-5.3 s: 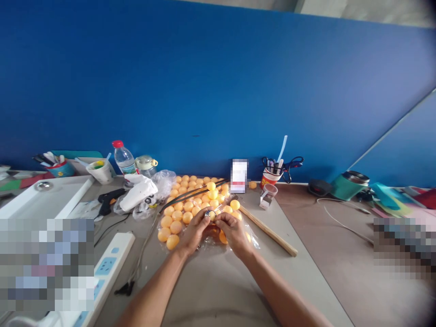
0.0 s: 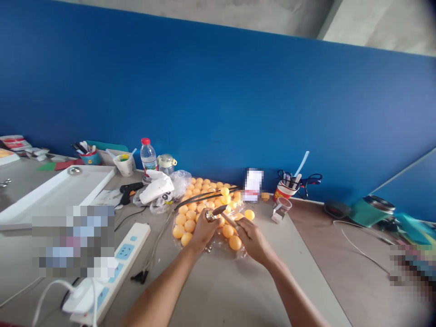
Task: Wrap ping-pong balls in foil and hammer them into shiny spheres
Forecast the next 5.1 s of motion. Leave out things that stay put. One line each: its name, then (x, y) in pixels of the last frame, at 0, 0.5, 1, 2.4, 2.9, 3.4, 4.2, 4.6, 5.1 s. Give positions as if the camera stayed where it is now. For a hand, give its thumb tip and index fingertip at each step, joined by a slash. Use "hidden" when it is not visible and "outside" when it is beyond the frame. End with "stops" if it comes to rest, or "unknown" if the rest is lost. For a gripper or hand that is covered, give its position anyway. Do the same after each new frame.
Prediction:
wooden-handled hammer: (240, 231) (240, 232) (240, 232) (240, 232) (243, 230) (242, 231) (246, 227) (270, 229) (265, 228)
right hand: (239, 225)/(238, 234) (236, 226)/(236, 235) (237, 226)/(237, 236) (239, 227)/(241, 238) (241, 226)/(242, 235) (241, 227)/(244, 237) (245, 223)/(240, 228) (260, 217)/(257, 215) (256, 216)/(254, 212)

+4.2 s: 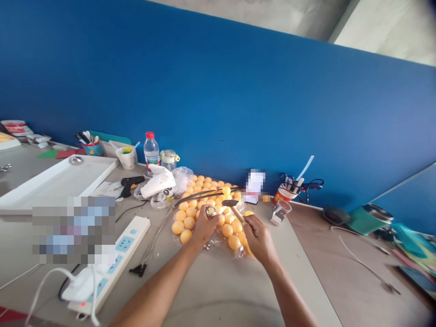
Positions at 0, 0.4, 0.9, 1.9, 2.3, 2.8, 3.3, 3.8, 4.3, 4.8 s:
wooden-handled hammer: (247, 227) (269, 230) (265, 229) (252, 227) (247, 231) (249, 234) (248, 230) (245, 230) stops
left hand: (218, 216)/(214, 209) (216, 210)/(217, 210) (218, 209)/(214, 211) (211, 204)/(214, 209) (208, 201)/(213, 207) (208, 201)/(214, 208) (206, 201)/(214, 211) (208, 202)/(213, 214) (210, 205)/(211, 214) (211, 205)/(214, 210)
right hand: (245, 223)/(241, 227) (260, 218)/(257, 215) (256, 217)/(254, 213) (247, 220)/(243, 216) (241, 228)/(232, 221) (238, 227)/(231, 223) (243, 224)/(236, 221) (241, 224)/(234, 223) (240, 222)/(237, 229) (242, 222)/(239, 231)

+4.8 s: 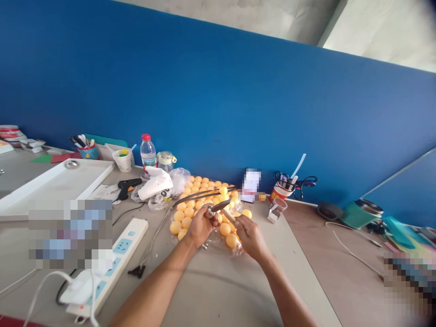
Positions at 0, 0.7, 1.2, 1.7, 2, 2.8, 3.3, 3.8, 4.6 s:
wooden-handled hammer: (241, 228) (241, 231) (243, 228) (272, 229) (275, 232) (283, 245) stops
left hand: (209, 205)/(211, 209) (207, 203)/(207, 212) (205, 202)/(208, 209) (214, 211)/(213, 206) (217, 213)/(213, 208) (217, 211)/(211, 208) (218, 212)/(211, 209) (218, 210)/(212, 209) (213, 207)/(213, 210)
right hand: (239, 220)/(237, 229) (236, 223)/(234, 231) (239, 220)/(234, 223) (262, 215)/(258, 214) (268, 220)/(265, 219) (267, 225)/(265, 224) (267, 225)/(264, 225) (225, 242)/(219, 244) (230, 243)/(222, 240)

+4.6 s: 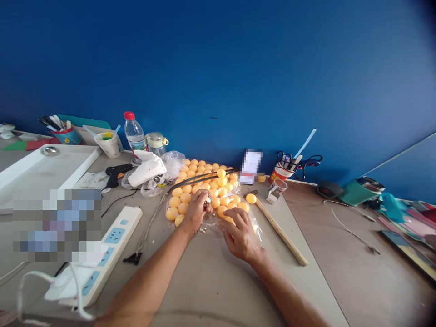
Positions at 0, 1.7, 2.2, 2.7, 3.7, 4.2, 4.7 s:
small shiny round metal piece: (206, 202) (208, 202) (210, 200) (214, 200) (217, 201) stops
right hand: (227, 227)/(219, 225) (218, 226)/(214, 227) (219, 216)/(218, 218) (224, 211)/(223, 210) (223, 210)/(224, 211) stops

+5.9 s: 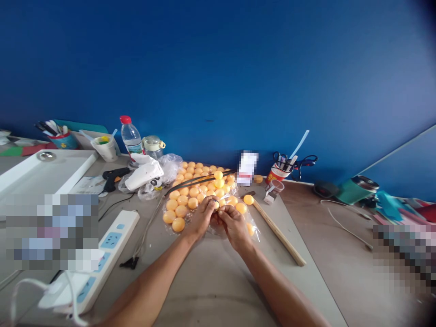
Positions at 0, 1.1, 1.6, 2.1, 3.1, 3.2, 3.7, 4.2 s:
right hand: (218, 211)/(220, 213) (218, 211)/(222, 215) (218, 211)/(221, 214) (220, 209)/(223, 214) (219, 217)/(214, 201) (220, 215)/(217, 200) (221, 214)/(214, 204) (220, 213)/(213, 207)

